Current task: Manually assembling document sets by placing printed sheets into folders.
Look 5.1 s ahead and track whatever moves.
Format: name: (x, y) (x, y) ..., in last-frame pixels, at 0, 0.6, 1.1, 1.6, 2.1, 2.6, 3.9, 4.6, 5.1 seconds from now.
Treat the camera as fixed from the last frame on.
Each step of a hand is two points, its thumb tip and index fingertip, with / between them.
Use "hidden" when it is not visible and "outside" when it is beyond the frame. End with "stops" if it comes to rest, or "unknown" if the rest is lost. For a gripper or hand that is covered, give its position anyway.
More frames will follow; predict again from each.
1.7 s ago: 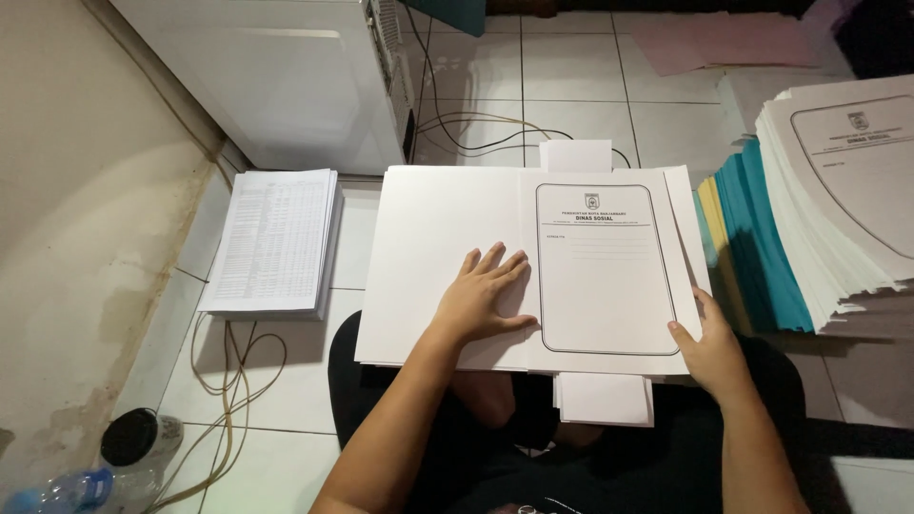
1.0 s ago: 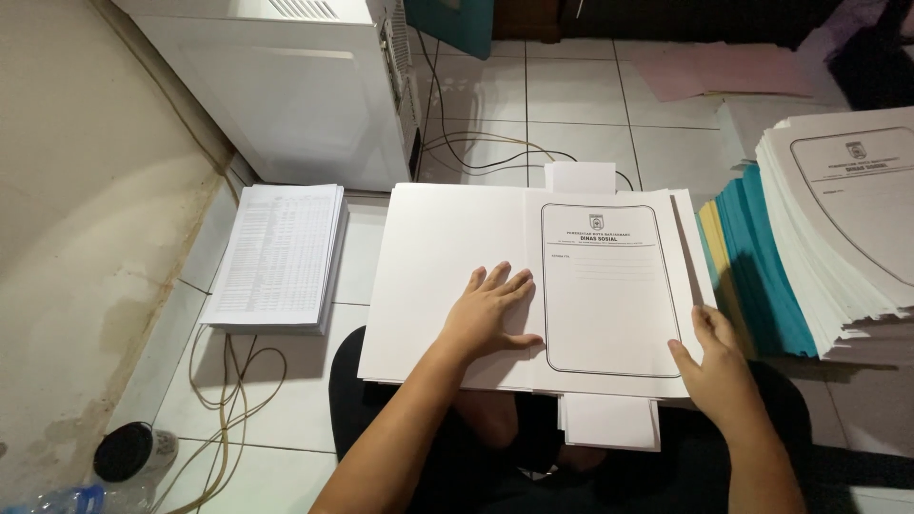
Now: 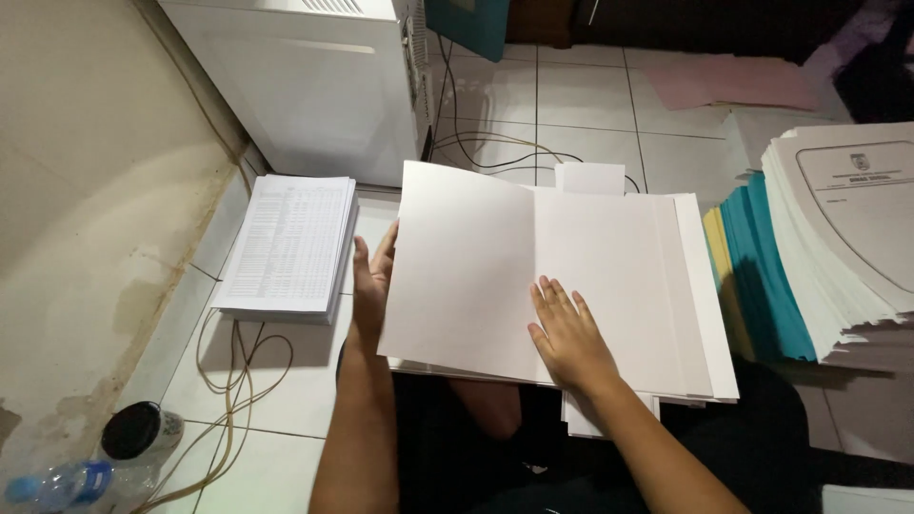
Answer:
left hand: (384, 241)/(407, 219) (530, 259)/(533, 230) (529, 249)/(526, 228) (526, 255)/(526, 228) (524, 251)/(524, 229) (540, 255)/(543, 232) (551, 259)/(545, 232) stops
right hand: (530, 327)/(533, 290) (535, 320)/(536, 288) (538, 244)/(535, 216) (545, 298)/(538, 266) (531, 225)/(532, 199) (577, 312)/(584, 281) (663, 281)/(669, 251) (671, 314)/(674, 281) (668, 276)/(666, 245)

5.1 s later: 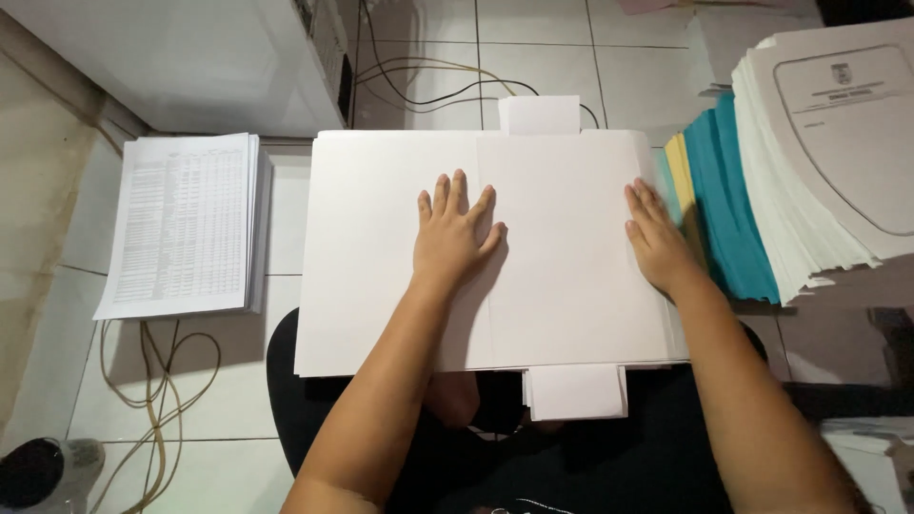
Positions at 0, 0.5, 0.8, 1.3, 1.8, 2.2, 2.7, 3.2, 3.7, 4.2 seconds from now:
white folder with printed Dinas Sosial cover: (486, 248) (487, 246) (491, 247) (495, 246) (492, 247) (487, 247) (493, 245) (415, 248) stops
white folder with printed Dinas Sosial cover: (850, 136) (850, 136) (850, 136) (850, 136) (850, 136) (850, 136) (850, 136) (882, 133) (601, 237) (569, 217)
left hand: (502, 226)/(491, 191) (496, 218)/(491, 188) (506, 242)/(499, 206) (516, 269)/(509, 230) (500, 153)/(481, 121) (532, 246)/(521, 209) (526, 253)/(526, 214) (522, 252)/(521, 212) (532, 251)/(532, 232) (501, 240)/(492, 205)
right hand: (629, 226)/(626, 189) (615, 194)/(621, 160) (616, 230)/(631, 198) (619, 228)/(635, 196) (620, 228)/(635, 197) (618, 228)/(634, 196) (657, 265)/(654, 246) (845, 196)/(838, 204) (572, 283)/(585, 284) (640, 270)/(660, 236)

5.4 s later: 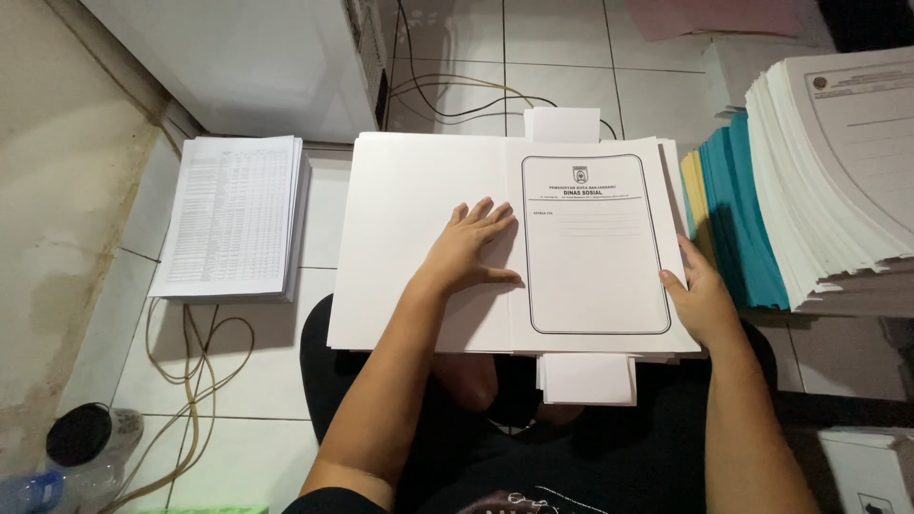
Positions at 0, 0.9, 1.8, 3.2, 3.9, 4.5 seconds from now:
white folder with printed Dinas Sosial cover: (596, 244) (593, 245) (601, 227) (517, 247) (507, 247) (508, 245)
left hand: (523, 285)/(514, 217) (520, 289)/(513, 220) (519, 284)/(513, 220) (519, 195)/(513, 171) (522, 196)/(517, 177) (538, 208)/(520, 176)
right hand: (662, 272)/(678, 234) (660, 271)/(667, 248) (706, 238)/(700, 266) (514, 288)/(519, 259) (653, 291)/(658, 253) (651, 268)/(661, 237)

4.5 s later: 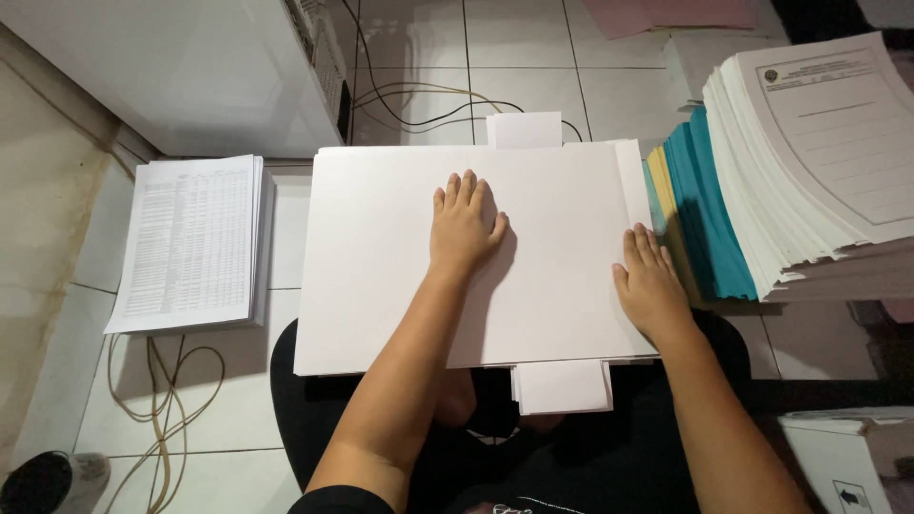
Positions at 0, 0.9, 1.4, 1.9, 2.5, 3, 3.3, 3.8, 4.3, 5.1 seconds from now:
left hand: (501, 216)/(482, 185) (525, 222)/(490, 180) (522, 224)/(489, 181) (514, 213)/(486, 177) (442, 201)/(449, 173) (413, 188)/(412, 166) (444, 189)/(445, 172) (483, 182)/(472, 154) (482, 172)/(469, 146) (480, 208)/(477, 177)
right hand: (618, 268)/(626, 236) (604, 192)/(610, 161) (624, 312)/(634, 273) (599, 173)/(611, 146) (490, 281)/(482, 237) (456, 232)/(453, 186) (484, 321)/(483, 282) (597, 279)/(618, 246) (593, 190)/(615, 165) (582, 224)/(609, 195)

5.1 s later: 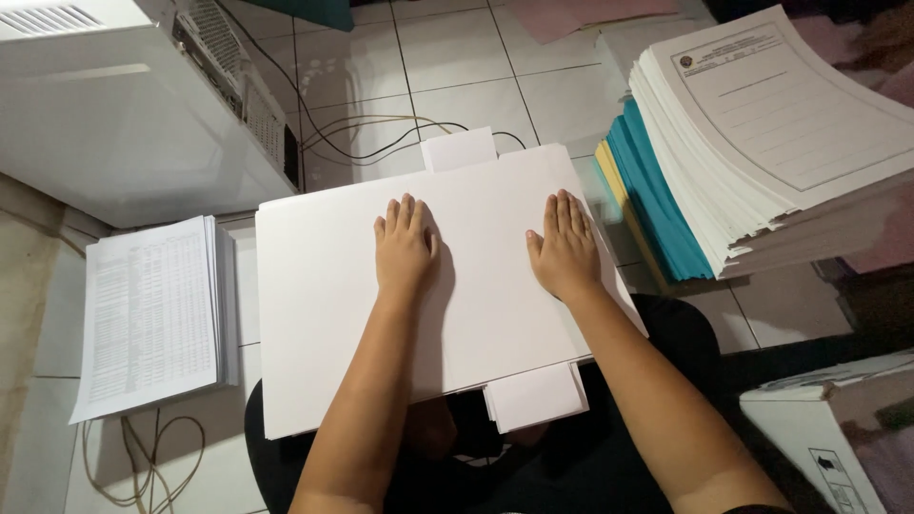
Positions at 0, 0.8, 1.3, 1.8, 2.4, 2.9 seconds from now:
right hand: (530, 235)/(553, 202) (529, 235)/(552, 202) (529, 235)/(552, 202) (487, 237)/(496, 200) (494, 239)/(506, 205) (504, 253)/(528, 218)

